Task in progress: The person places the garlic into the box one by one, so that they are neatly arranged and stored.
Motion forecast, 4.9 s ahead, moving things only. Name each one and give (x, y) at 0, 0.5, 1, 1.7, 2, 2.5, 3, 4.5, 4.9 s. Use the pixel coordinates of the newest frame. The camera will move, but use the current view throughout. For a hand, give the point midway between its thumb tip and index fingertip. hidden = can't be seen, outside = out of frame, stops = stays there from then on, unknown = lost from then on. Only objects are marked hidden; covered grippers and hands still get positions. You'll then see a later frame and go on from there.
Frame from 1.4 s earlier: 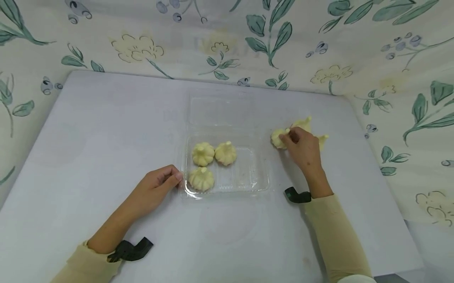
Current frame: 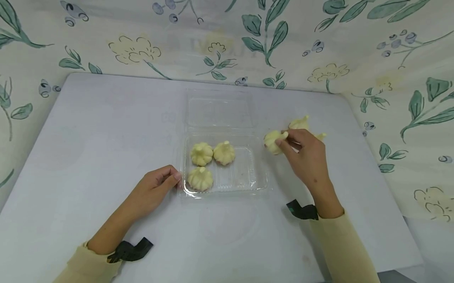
white garlic bulb: (275, 141) (264, 148) (246, 160) (227, 172) (225, 175) stops
right hand: (275, 138) (263, 146) (245, 158) (224, 170) (221, 174) (219, 173) (218, 172) (222, 170) (228, 167)

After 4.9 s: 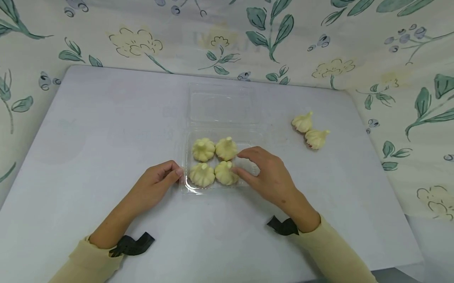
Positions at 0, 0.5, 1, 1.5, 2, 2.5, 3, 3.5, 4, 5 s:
right hand: (231, 164) (250, 154) (270, 148) (291, 142) (308, 137) (316, 133) (316, 131) (315, 135) stops

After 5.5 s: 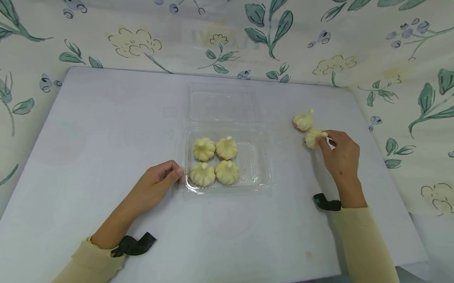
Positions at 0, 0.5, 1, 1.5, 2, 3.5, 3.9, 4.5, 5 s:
white garlic bulb: (314, 139) (310, 138) (297, 139) (273, 142) (256, 145) (248, 147) stops
right hand: (317, 135) (312, 135) (300, 135) (274, 138) (257, 141) (243, 143) (244, 143) (245, 142) (249, 141)

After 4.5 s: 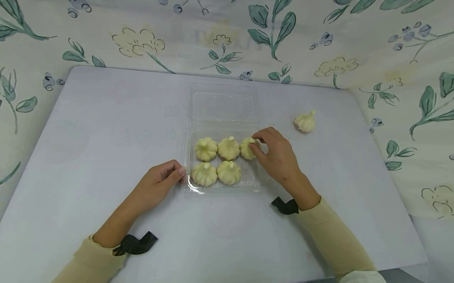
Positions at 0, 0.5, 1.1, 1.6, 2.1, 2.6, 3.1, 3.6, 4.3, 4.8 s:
right hand: (247, 143) (251, 141) (263, 137) (280, 133) (295, 131) (307, 129) (311, 126) (310, 119) (306, 115) (306, 116)

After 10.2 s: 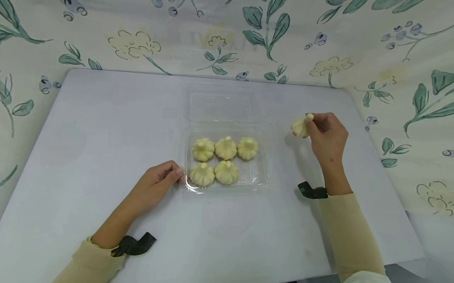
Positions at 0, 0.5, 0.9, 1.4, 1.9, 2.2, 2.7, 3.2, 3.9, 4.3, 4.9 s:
white garlic bulb: (301, 127) (296, 131) (286, 136) (276, 144) (265, 155) (260, 160) (255, 168) (253, 170) (251, 172) stops
right hand: (305, 118) (301, 121) (292, 127) (282, 137) (267, 148) (262, 154) (257, 162) (255, 165) (251, 168) (248, 168) (246, 169)

